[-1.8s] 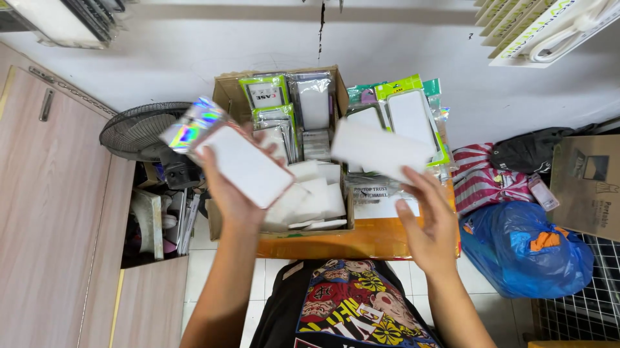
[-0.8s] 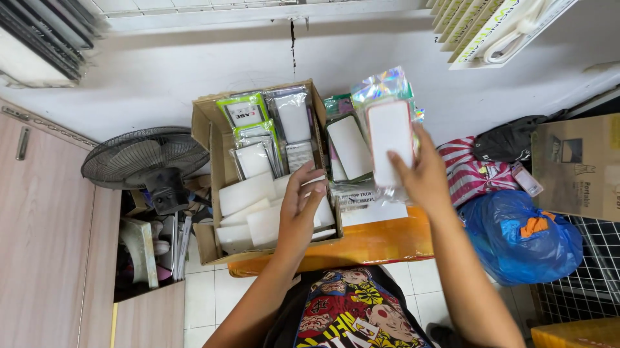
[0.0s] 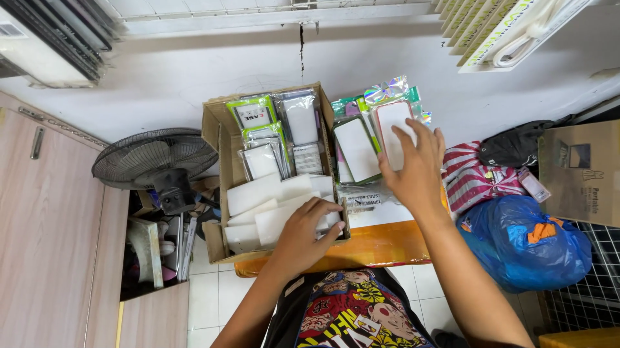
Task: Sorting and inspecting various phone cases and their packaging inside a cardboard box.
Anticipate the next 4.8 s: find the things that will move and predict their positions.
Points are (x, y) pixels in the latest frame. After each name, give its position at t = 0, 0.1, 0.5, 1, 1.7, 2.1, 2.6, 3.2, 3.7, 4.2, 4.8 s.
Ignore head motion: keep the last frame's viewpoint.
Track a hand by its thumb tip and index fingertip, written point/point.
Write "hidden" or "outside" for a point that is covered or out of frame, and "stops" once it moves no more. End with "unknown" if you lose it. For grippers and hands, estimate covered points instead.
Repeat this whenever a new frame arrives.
black-edged phone case with pink-header bag: hidden hidden hidden hidden hidden hidden hidden hidden (309, 198) (326, 209) (329, 201)
white foam insert: hidden hidden hidden hidden hidden hidden hidden hidden (311, 201) (328, 215) (332, 207)
left hand: (342, 225)/(339, 211) (327, 215)/(327, 200) (289, 190)/(283, 170) (344, 269)/(338, 221) (334, 255)/(346, 241) (328, 249)/(342, 233) (328, 248)/(330, 219) (263, 155)/(261, 140) (333, 232)/(315, 207) (291, 183)/(342, 178) (300, 169)/(350, 169)
right hand: (383, 156)/(397, 129) (371, 170)/(381, 144) (346, 208)/(346, 194) (347, 221)/(346, 203) (343, 230)/(346, 221) (338, 222)/(342, 214) (333, 212)/(334, 206) (353, 214)/(352, 200) (344, 227)/(345, 193) (355, 250)/(354, 225) (377, 244)/(379, 235)

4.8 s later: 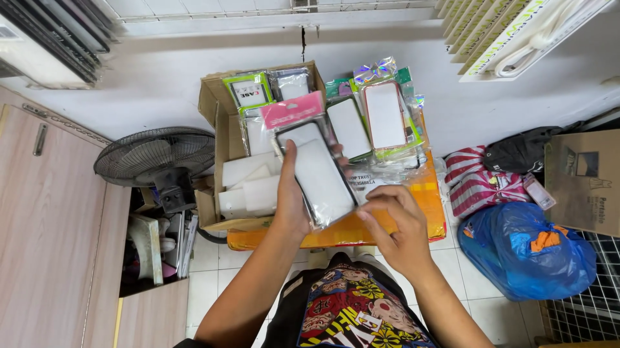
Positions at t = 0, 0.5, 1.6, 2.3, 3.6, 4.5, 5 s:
black-edged phone case with pink-header bag: (317, 174) (321, 173) (280, 201) (248, 186) (279, 209) (314, 198) (345, 121)
white foam insert: (320, 180) (324, 178) (284, 201) (299, 204) (298, 186) hidden hidden
left hand: (289, 141)/(338, 145) (278, 140)/(331, 137) (222, 155)/(268, 146) (190, 163)/(232, 146) (191, 159)/(224, 142) (314, 188)/(318, 183) (293, 197)/(291, 179)
right hand: (362, 216)/(364, 208) (357, 221)/(357, 209) (334, 246)/(320, 226) (337, 243)/(334, 216) (330, 235)/(327, 230) (336, 207)/(339, 174) (356, 122)/(368, 91)

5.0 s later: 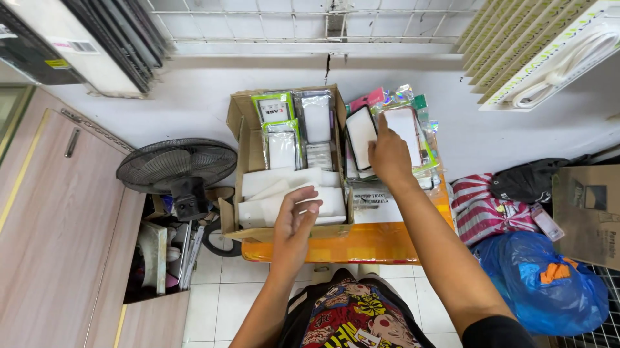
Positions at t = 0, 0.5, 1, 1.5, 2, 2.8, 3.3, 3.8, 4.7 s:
black-edged phone case with pink-header bag: (282, 151) (282, 151) (286, 145) (326, 175) (333, 196) (333, 195) (328, 212) (287, 199) (300, 212)
white foam insert: hidden hidden hidden (327, 177) (333, 200) (337, 202) (332, 217) (330, 223) hidden
left hand: (314, 206)/(312, 189) (295, 181)/(288, 168) (281, 150)/(280, 133) (322, 214)/(306, 190) (321, 192)/(344, 189) (296, 173)/(342, 162) (280, 169)/(319, 160) (246, 178)/(286, 168) (246, 183)/(283, 162)
right hand: (373, 140)/(385, 111) (360, 158)/(377, 124) (373, 222)/(380, 202) (365, 226)/(370, 196) (353, 232)/(359, 191) (371, 245)/(369, 235) (364, 253)/(366, 245) (365, 256)/(361, 243) (336, 261)/(326, 242)

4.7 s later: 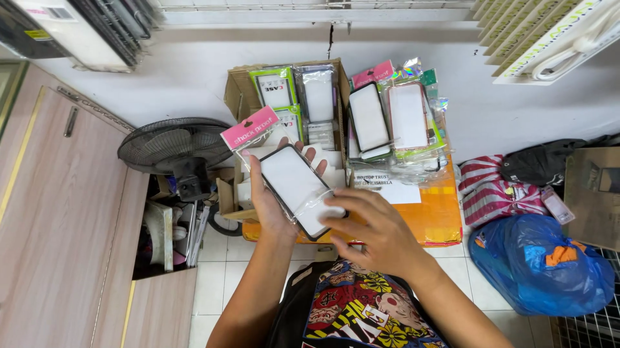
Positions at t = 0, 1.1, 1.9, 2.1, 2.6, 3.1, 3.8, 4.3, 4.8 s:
black-edged phone case with pink-header bag: (301, 190) (356, 164) (364, 109) stops
dark-edged clear phone case: hidden hidden hidden hidden hidden (323, 119) (339, 164) (342, 169) (342, 170)
clear bag with teal header: hidden hidden hidden hidden hidden (312, 123) (323, 149) (335, 150) (330, 152)
left hand: (245, 160)/(284, 139) (331, 178)/(331, 156) (292, 198)/(294, 187) (297, 212)/(302, 203) (280, 220)/(286, 213) (307, 199)/(310, 195) (333, 152)/(362, 125) (305, 121)/(364, 129) (300, 124)/(350, 127)
right hand: (336, 239)/(327, 219) (369, 172)/(379, 145) (317, 124)/(320, 110) (310, 141)/(311, 127) (317, 145)/(316, 119) (330, 130)/(333, 119) (391, 187)/(397, 162) (403, 218)/(395, 223) (378, 212)/(379, 204)

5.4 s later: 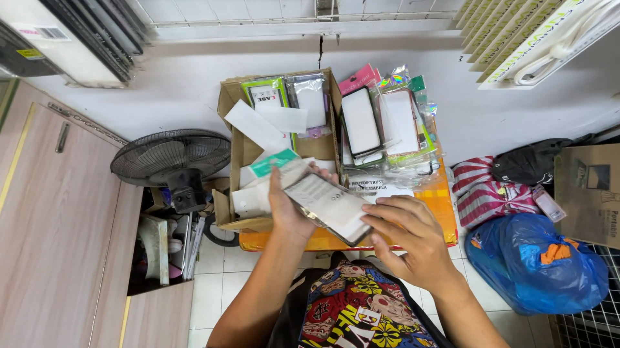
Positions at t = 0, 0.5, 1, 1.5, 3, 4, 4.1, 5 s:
dark-edged clear phone case: (329, 207) (300, 212) (239, 206) (278, 223) (315, 178) (317, 178) (313, 175) (356, 205)
clear bag with teal header: (303, 188) (274, 192) (195, 204) (234, 221) (296, 152) (298, 171) (294, 167) (263, 156)
white foam insert: hidden hidden (352, 149) (303, 189) stops
left hand: (275, 168)/(311, 165) (239, 178)/(277, 170) (153, 211)/(194, 176) (194, 221)/(233, 189) (274, 133)/(315, 134) (281, 151)/(312, 149) (277, 152)/(310, 147) (252, 144)/(288, 138)
right hand: (374, 237)/(366, 222) (351, 248)/(334, 233) (375, 194)/(372, 160) (330, 217)/(321, 192) (347, 217)/(345, 206) (350, 210)/(352, 206) (348, 219)/(348, 216) (389, 228)/(400, 222)

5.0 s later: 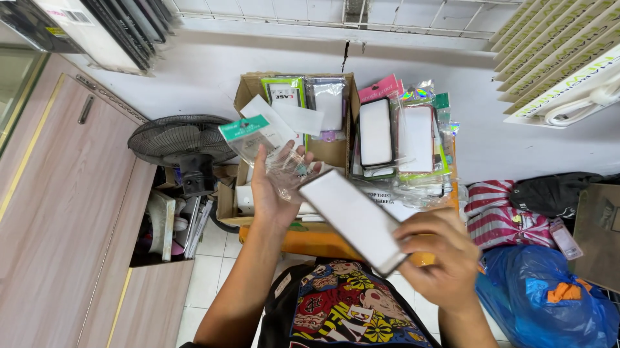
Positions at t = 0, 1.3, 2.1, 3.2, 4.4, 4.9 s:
dark-edged clear phone case: (355, 222) (376, 120) stops
clear bag with teal header: (271, 157) (374, 89) (378, 96) stops
phone case in lime green packaging: hidden hidden hidden (290, 126) (297, 164) (297, 150)
thin white foam sheet: (300, 120) (300, 120) (292, 113) (264, 161) hidden hidden
left hand: (260, 145)/(298, 143) (305, 173)/(311, 163) (275, 190)/(281, 187) (256, 193)/(265, 190) (330, 181)/(341, 175) (314, 176)/(311, 142)
right hand: (386, 252)/(397, 248) (381, 128)/(397, 97) (300, 136)/(305, 131) (296, 126)/(296, 128) (352, 216)/(359, 209) (372, 178)/(371, 151)

